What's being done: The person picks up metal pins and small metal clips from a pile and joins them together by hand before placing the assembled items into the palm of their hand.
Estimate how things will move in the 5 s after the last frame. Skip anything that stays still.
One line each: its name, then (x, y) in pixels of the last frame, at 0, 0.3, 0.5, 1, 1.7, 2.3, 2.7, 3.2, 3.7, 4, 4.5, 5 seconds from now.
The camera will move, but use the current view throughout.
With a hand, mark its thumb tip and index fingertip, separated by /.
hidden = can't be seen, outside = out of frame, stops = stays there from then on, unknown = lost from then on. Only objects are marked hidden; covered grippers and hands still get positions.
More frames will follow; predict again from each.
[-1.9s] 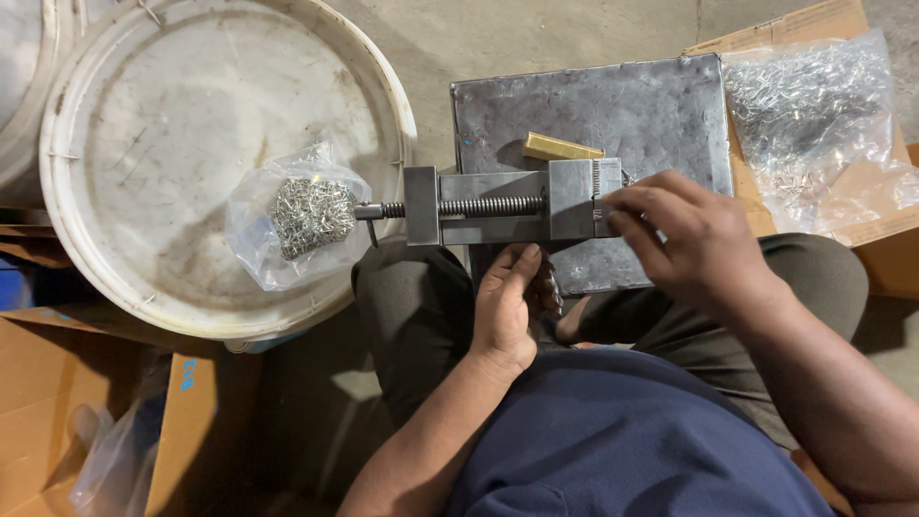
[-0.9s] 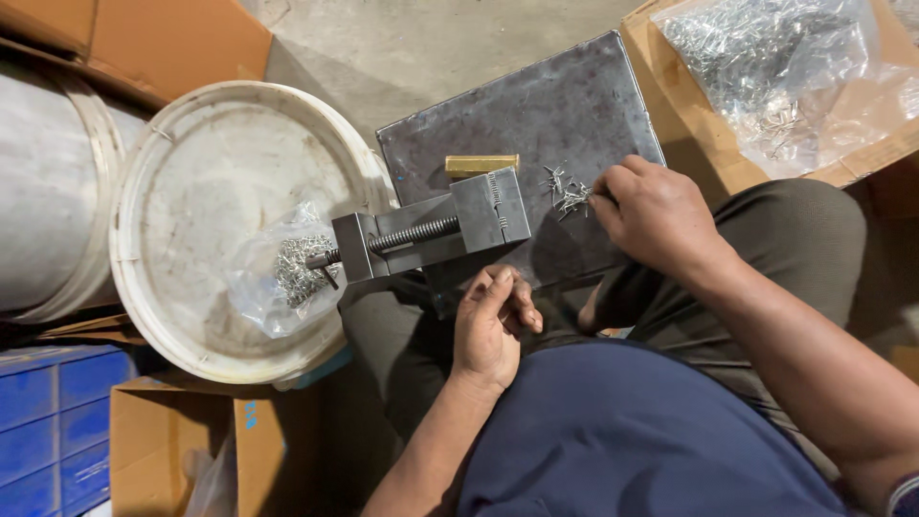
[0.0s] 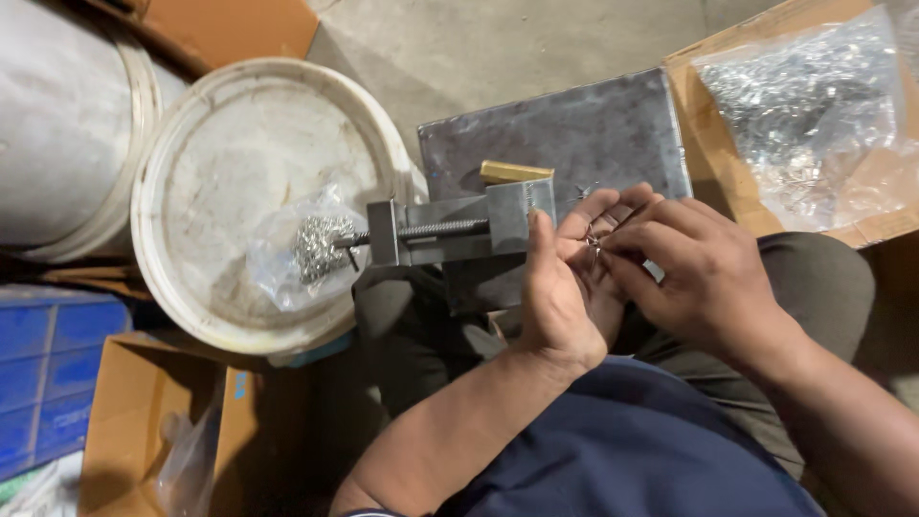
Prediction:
handful of small metal pins: (595, 244) (549, 267) (527, 282) (505, 297) (490, 293) hidden hidden hidden hidden (489, 304) (481, 306) (475, 291)
thin metal pin: hidden hidden hidden hidden hidden (534, 277) (542, 300) (541, 276) (539, 251) (539, 236) (537, 235) hidden
left hand: (529, 211)/(609, 194) (481, 230)/(557, 227) (447, 253)/(535, 228) (430, 275)/(513, 255) (432, 276)/(504, 257) (520, 287)/(533, 288) (533, 300)/(537, 303) (508, 280)/(527, 295) (517, 278)/(527, 293) (466, 271)/(499, 278) (421, 281)/(479, 270) (374, 291)/(468, 236)
right hand: (617, 264)/(620, 243) (577, 271)/(583, 253) (581, 269)/(576, 250) (537, 317)/(528, 300) (503, 319)/(499, 298) (549, 275)/(545, 278) (552, 307)/(551, 293) (568, 276)/(567, 278) (548, 278)/(552, 269) (552, 244)/(553, 233) (550, 237)/(547, 221) (523, 319)/(523, 298)

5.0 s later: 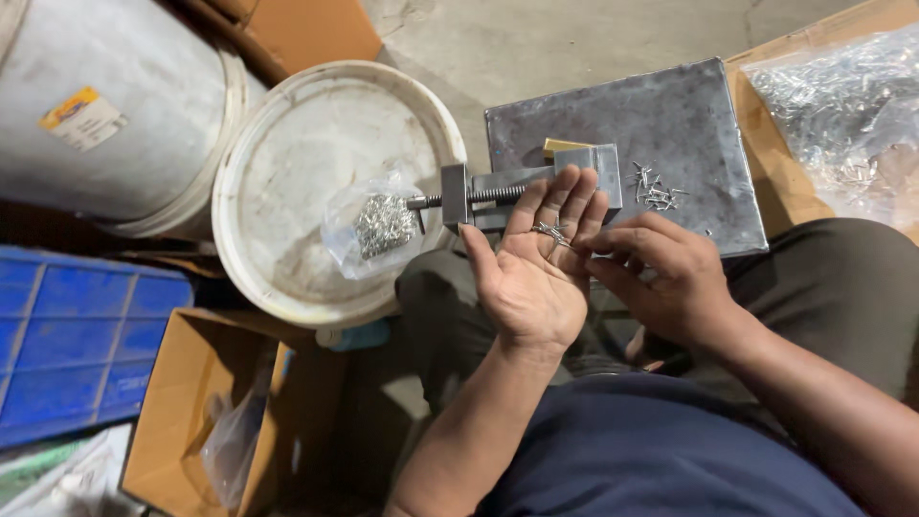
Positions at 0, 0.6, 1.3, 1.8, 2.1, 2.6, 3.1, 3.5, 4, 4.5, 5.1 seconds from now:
handful of small metal pins: (551, 233) (575, 234) (561, 172) hidden hidden hidden (521, 173) (524, 169) (532, 165) (537, 155) hidden
thin metal pin: hidden hidden hidden (607, 149) (598, 165) (593, 173) (614, 198) (613, 198) hidden hidden hidden
left hand: (456, 230)/(548, 180) (492, 224)/(583, 189) (487, 153)/(562, 122) (529, 118)/(551, 136) (584, 143)/(590, 177) (573, 160)/(579, 188) (462, 145)/(519, 128) (452, 150)/(517, 120) (451, 151)/(527, 104) (459, 146)/(538, 104) (528, 133)/(545, 138)
right hand: (592, 267)/(594, 245) (595, 270)/(584, 245) (579, 204)/(578, 186) (622, 158)/(621, 149) (601, 170)/(611, 159) (608, 185)/(610, 170) (629, 207)/(635, 196) (624, 208)/(632, 197) (611, 187)/(610, 169) (548, 200)/(545, 180) (585, 149)/(582, 155)

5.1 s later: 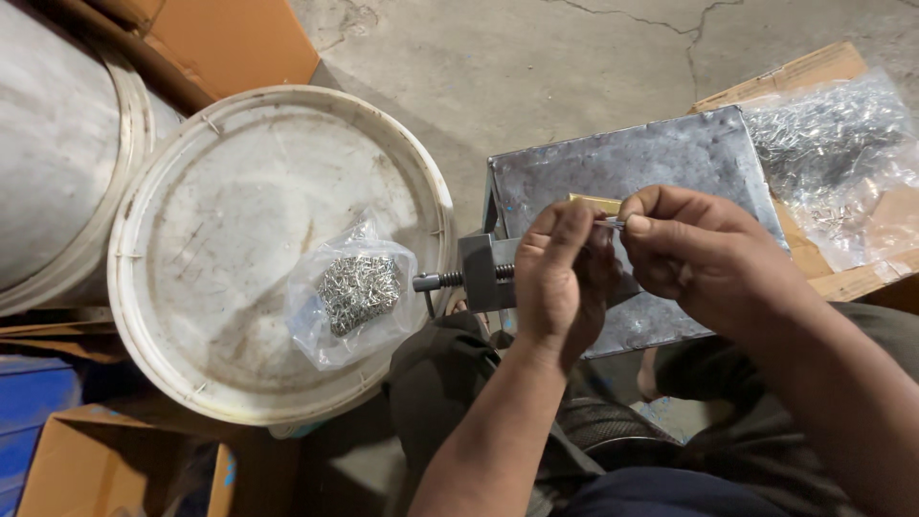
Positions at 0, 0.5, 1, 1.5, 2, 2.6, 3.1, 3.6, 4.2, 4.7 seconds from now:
thin metal pin: (609, 223) (622, 222) (673, 275) (661, 280) (659, 271) (657, 267) hidden hidden hidden hidden
thin metal pin: hidden hidden hidden hidden hidden hidden hidden (631, 223) (661, 264) (661, 266)
left hand: (574, 206)/(593, 212) (601, 211)/(616, 224) (571, 204)/(588, 226) (575, 205)/(592, 223) (579, 208)/(593, 229) (583, 208)/(596, 229) (589, 207)/(606, 227) (609, 213)/(619, 235) (536, 203)/(590, 213) (516, 205)/(584, 204)
right hand: (641, 225)/(635, 230) (636, 239)/(631, 226) (687, 281)/(698, 270) (672, 290)/(681, 275) (670, 280)/(680, 269) (669, 277)/(678, 264) (669, 270)/(675, 258) (637, 237)/(647, 220) (678, 278)/(682, 268) (677, 281)/(680, 269)

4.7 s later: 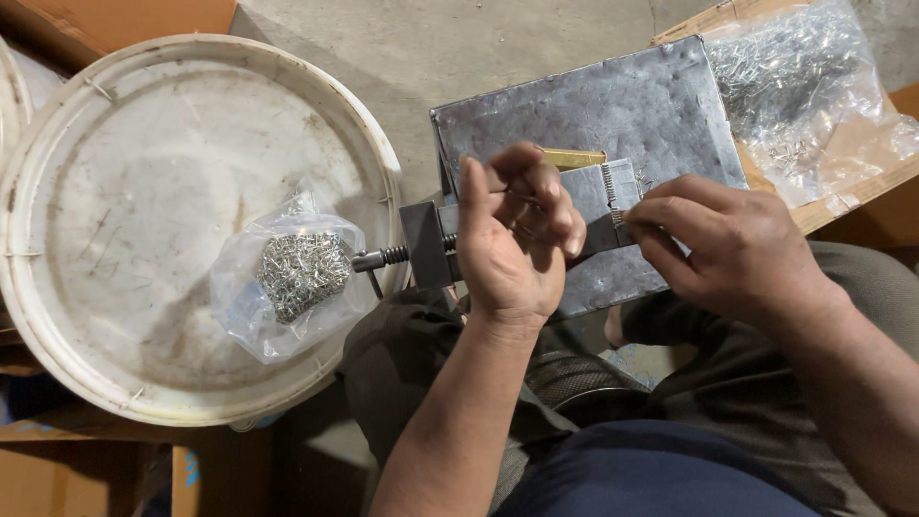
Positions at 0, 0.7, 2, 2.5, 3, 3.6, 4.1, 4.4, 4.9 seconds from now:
handful of small metal pins: (523, 213) (533, 192) (535, 202) (536, 203) (539, 205) (534, 199) (530, 189) (540, 190) (539, 183)
thin metal pin: hidden (535, 222) (634, 226) (626, 226) (628, 225) (628, 231) hidden hidden hidden
left hand: (458, 163)/(534, 157) (418, 183)/(526, 131) (513, 156)/(539, 159) (514, 156)/(540, 158) (520, 160)/(545, 160) (484, 160)/(539, 155) (434, 174)/(533, 150) (431, 176)/(540, 122) (444, 176)/(549, 125)
right hand: (637, 235)/(640, 221) (558, 243)/(564, 218) (654, 228)/(666, 225) (642, 232)/(655, 225) (645, 233)/(659, 225) (642, 237)/(655, 227) (640, 223)/(644, 206) (590, 219)/(595, 195) (566, 205)/(576, 188)

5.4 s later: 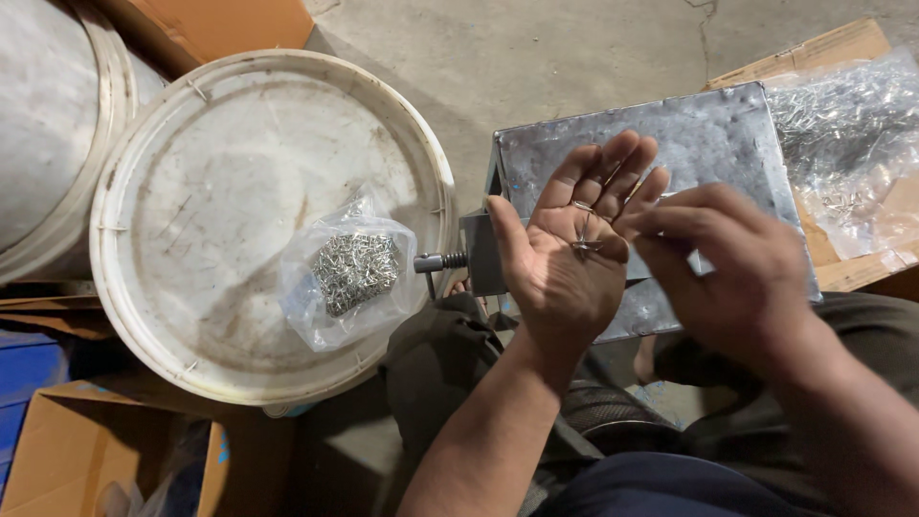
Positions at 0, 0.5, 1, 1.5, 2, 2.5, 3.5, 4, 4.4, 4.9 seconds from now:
thin metal pin: hidden hidden hidden (644, 218) (686, 260) (676, 258) hidden hidden hidden hidden
thin metal pin: hidden hidden hidden hidden hidden hidden hidden hidden (619, 234) (648, 214)
left hand: (482, 202)/(593, 161) (493, 192)/(613, 147) (511, 192)/(595, 170) (624, 200)/(641, 209) (533, 179)/(596, 187) (515, 183)/(594, 176) (488, 200)/(592, 164) (481, 200)/(598, 155) (513, 189)/(587, 169) (627, 198)/(642, 212)
right hand: (635, 236)/(638, 224) (620, 267)/(614, 247) (627, 259)/(636, 245) (658, 224)/(649, 228) (701, 267)/(712, 259) (689, 267)/(700, 258) (617, 272)/(624, 251) (608, 269)/(611, 250) (636, 237)/(638, 232) (667, 222)/(660, 218)

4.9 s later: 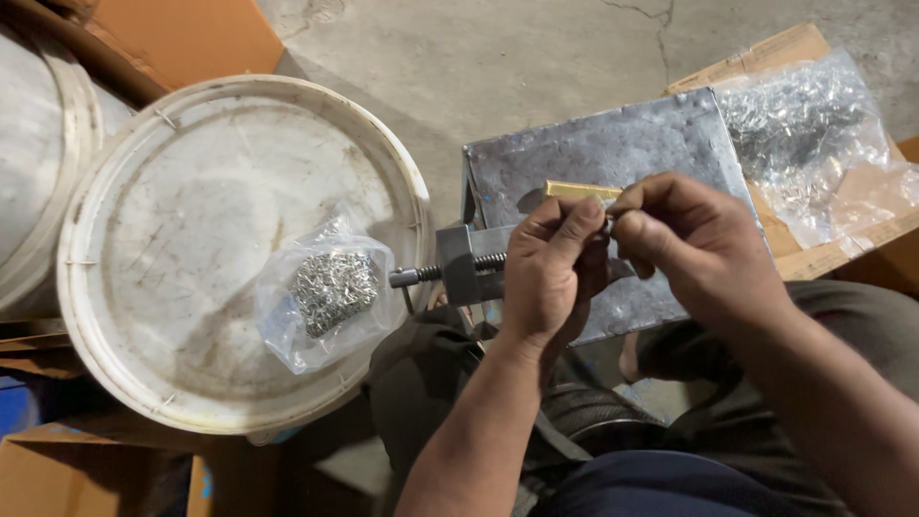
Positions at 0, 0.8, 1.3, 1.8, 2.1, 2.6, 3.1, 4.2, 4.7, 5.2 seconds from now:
handful of small metal pins: hidden (546, 258) (558, 238) (556, 241) (554, 243) (558, 249) hidden (567, 258) stops
thin metal pin: (609, 217) (645, 264) hidden hidden hidden hidden hidden hidden hidden hidden
thin metal pin: hidden hidden hidden hidden hidden hidden (619, 205) (649, 275) (648, 269) (650, 266)
left hand: (587, 203)/(603, 215) (481, 195)/(554, 180) (461, 206)/(564, 165) (468, 201)/(588, 159) (463, 201)/(562, 160) (483, 200)/(546, 178) (595, 191)/(606, 207) (492, 209)/(554, 206) (505, 209)/(560, 208) (512, 206)/(565, 209)
right hand: (627, 224)/(621, 220) (657, 270)/(666, 259) (652, 241)/(654, 222) (570, 225)/(575, 208) (577, 258)/(575, 234) (595, 230)/(605, 217) (630, 210)/(638, 192) (672, 281)/(670, 282) (666, 270)/(666, 271) (667, 272)/(668, 262)

